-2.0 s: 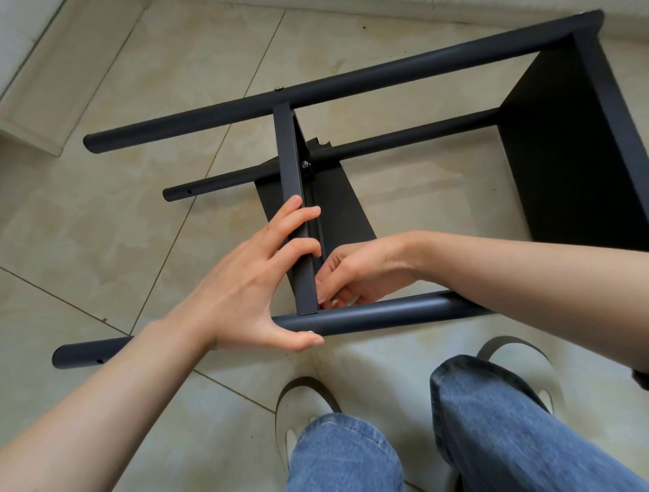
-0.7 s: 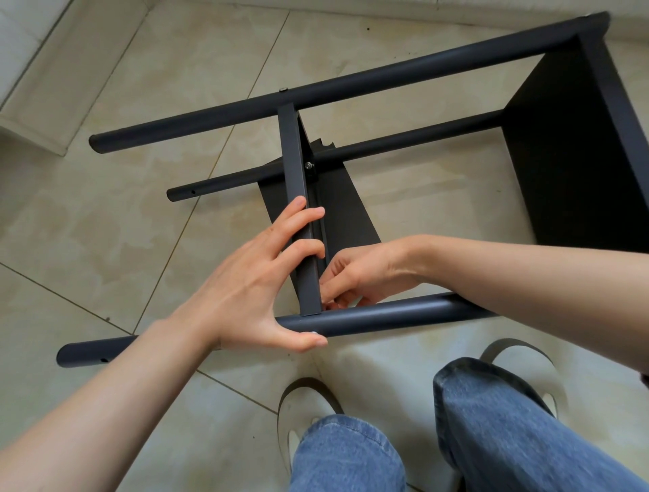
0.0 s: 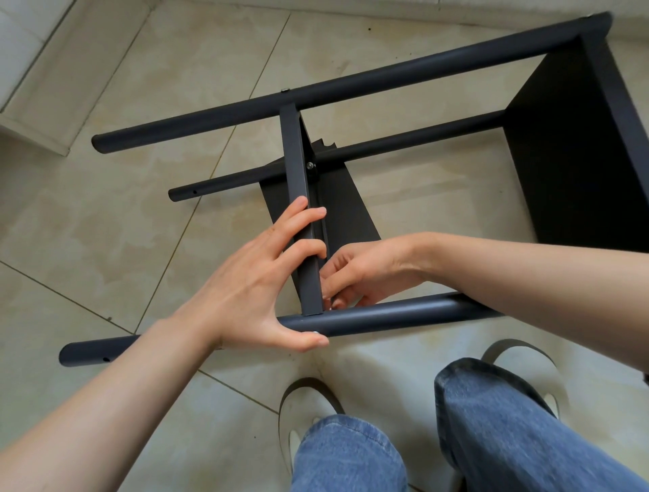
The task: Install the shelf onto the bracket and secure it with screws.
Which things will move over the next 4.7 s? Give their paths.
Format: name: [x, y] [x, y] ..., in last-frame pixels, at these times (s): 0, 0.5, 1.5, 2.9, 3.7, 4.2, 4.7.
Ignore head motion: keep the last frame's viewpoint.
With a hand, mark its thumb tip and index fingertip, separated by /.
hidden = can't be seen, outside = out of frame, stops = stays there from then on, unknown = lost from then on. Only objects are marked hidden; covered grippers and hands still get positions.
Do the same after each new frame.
black four-post shelf rack: [396, 195] [395, 195] [370, 217] [339, 221] hidden hidden hidden
left hand: [333, 337]/[327, 258] [332, 338]/[326, 257] [306, 331]/[299, 267] [208, 308]/[193, 288] unknown
right hand: [317, 300]/[320, 308] [318, 303]/[325, 317] [373, 325]/[353, 306] [393, 303]/[349, 288] outside outside unknown

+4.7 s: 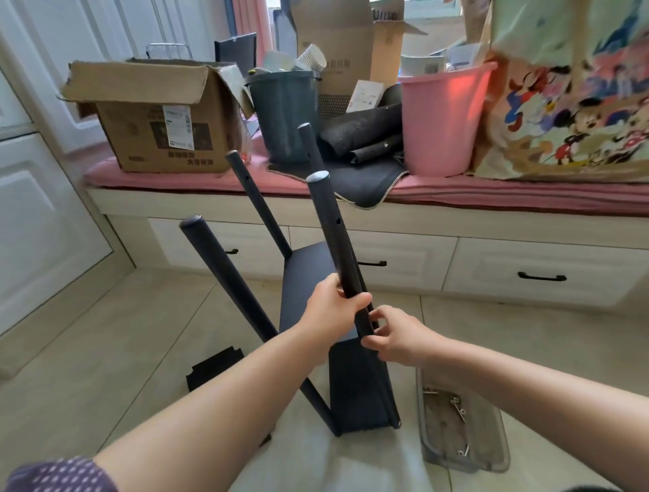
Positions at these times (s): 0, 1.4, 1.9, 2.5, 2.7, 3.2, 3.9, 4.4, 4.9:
black four-post shelf rack: [314, 289] [355, 306] [340, 301] [347, 315] [340, 314] [340, 310] [352, 316] [347, 313] [367, 310]
left hand: [367, 293]/[360, 286] [340, 319]/[340, 300] [398, 346]/[406, 326] [309, 293]/[308, 289] [263, 276]/[250, 273] [270, 269]/[249, 243] [281, 301]/[275, 273] [276, 294]/[266, 270] [226, 373]/[227, 366]
right hand: [360, 338]/[363, 320] [406, 325]/[406, 319] [431, 316]/[435, 319] [397, 370]/[389, 339] [387, 344]/[399, 332] [411, 330]/[411, 313] [438, 304]/[444, 297] [437, 313]/[447, 330] [372, 383]/[375, 386]

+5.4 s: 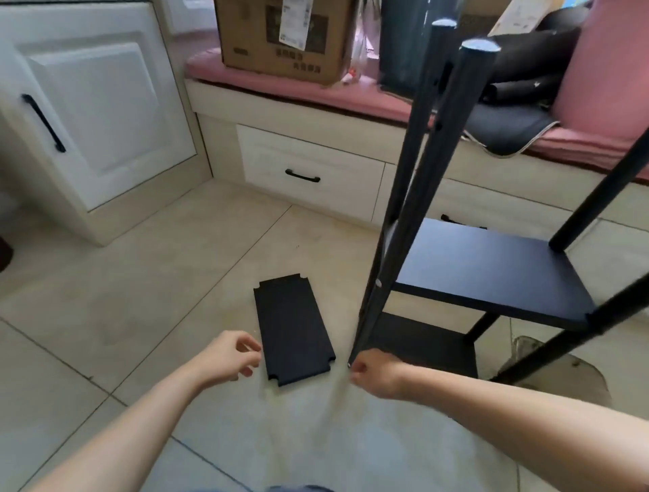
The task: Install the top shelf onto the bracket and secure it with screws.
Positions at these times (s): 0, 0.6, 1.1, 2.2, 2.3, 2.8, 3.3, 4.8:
black shelf panel with notched corners: [293, 328] [290, 327] [292, 329] [282, 319] [276, 317] [292, 269] [408, 223] [581, 48]
left hand: [255, 357]/[259, 353] [276, 371]/[266, 360] [282, 351]/[266, 351] [251, 331]/[258, 332] [234, 328]/[241, 328] [171, 266]/[187, 267] [205, 215]/[212, 232] outside
right hand: [350, 375]/[356, 386] [322, 382]/[331, 365] [314, 386]/[323, 369] [306, 321]/[308, 322] [306, 316]/[308, 318] [414, 276]/[411, 275] outside outside

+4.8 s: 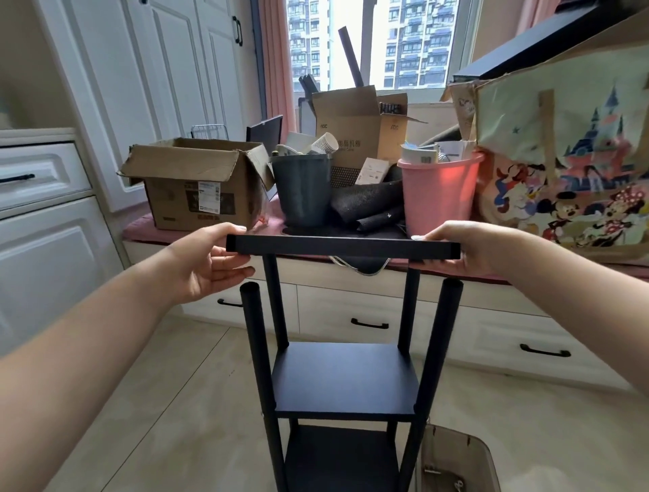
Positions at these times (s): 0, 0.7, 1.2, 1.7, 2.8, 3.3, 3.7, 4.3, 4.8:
black shelf panel with notched corners: [343, 246] [348, 263] [348, 261] [348, 261] [347, 263] [345, 264] [346, 266] [346, 270] [347, 272]
left hand: [249, 231]/[250, 248] [257, 256]/[261, 265] [254, 249]/[268, 264] [261, 267]/[269, 274] [265, 271]/[269, 281] [263, 267]/[266, 265] [263, 269]/[262, 261] [261, 269]/[252, 256] [262, 274]/[265, 271]
right hand: [420, 251]/[414, 251] [420, 255]/[416, 256] [420, 251]/[417, 250] [421, 247]/[419, 252] [424, 258]/[425, 267] [434, 257]/[430, 271] [433, 267]/[431, 276] [434, 272]/[436, 283] [433, 275]/[436, 282]

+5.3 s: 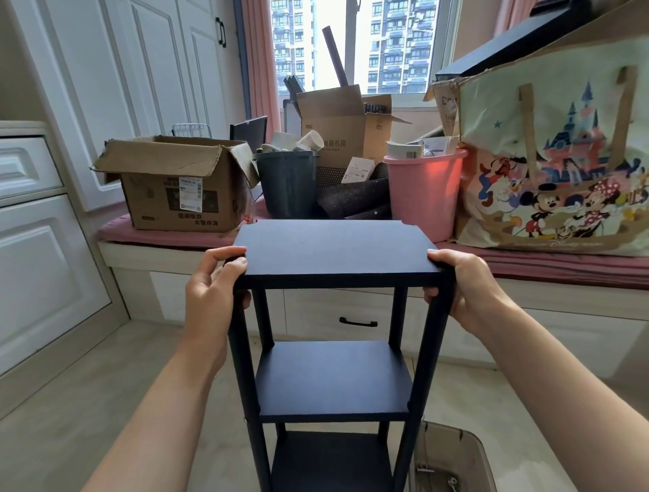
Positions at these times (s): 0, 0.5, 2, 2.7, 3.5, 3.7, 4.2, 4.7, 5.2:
black shelf panel with notched corners: [335, 251] [334, 256] [331, 261] [330, 267] [329, 263] [330, 263] [332, 274] [330, 289] [329, 299]
left hand: [241, 259]/[248, 252] [250, 269]/[247, 254] [237, 253]/[257, 264] [243, 260]/[259, 274] [249, 258]/[255, 281] [252, 261]/[257, 282] [247, 273]/[262, 282] [247, 292]/[271, 309] [251, 304]/[269, 321]
right hand: [425, 255]/[426, 264] [423, 257]/[424, 264] [424, 263]/[427, 271] [425, 261]/[423, 272] [427, 259]/[423, 270] [427, 260]/[422, 270] [426, 267]/[418, 275] [422, 283]/[408, 291] [420, 294]/[411, 301]

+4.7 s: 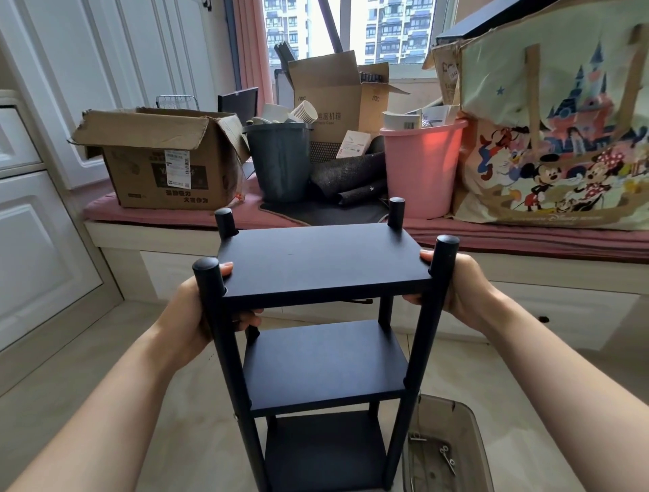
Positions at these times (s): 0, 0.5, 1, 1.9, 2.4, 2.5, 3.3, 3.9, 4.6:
black four-post shelf rack: [324, 367] [324, 367] [324, 367] [320, 362] [309, 356] [308, 353] [294, 360] [292, 359] [291, 352]
black shelf panel with notched corners: [321, 263] [321, 272] [322, 274] [318, 264] [315, 252] [313, 251] [287, 258] stops
left hand: [234, 266]/[260, 283] [238, 278]/[257, 296] [239, 280]/[244, 304] [223, 265]/[225, 278] [226, 247]/[228, 257] [248, 269]/[225, 248] [342, 324]/[312, 248] [373, 331]/[334, 259] [343, 297]/[355, 303]
right hand: [418, 256]/[404, 264] [416, 268]/[406, 275] [415, 271]/[408, 279] [416, 262]/[412, 270] [406, 269]/[394, 277] [405, 273]/[386, 278] [361, 276]/[358, 302] [355, 278]/[352, 302] [361, 270]/[371, 301]

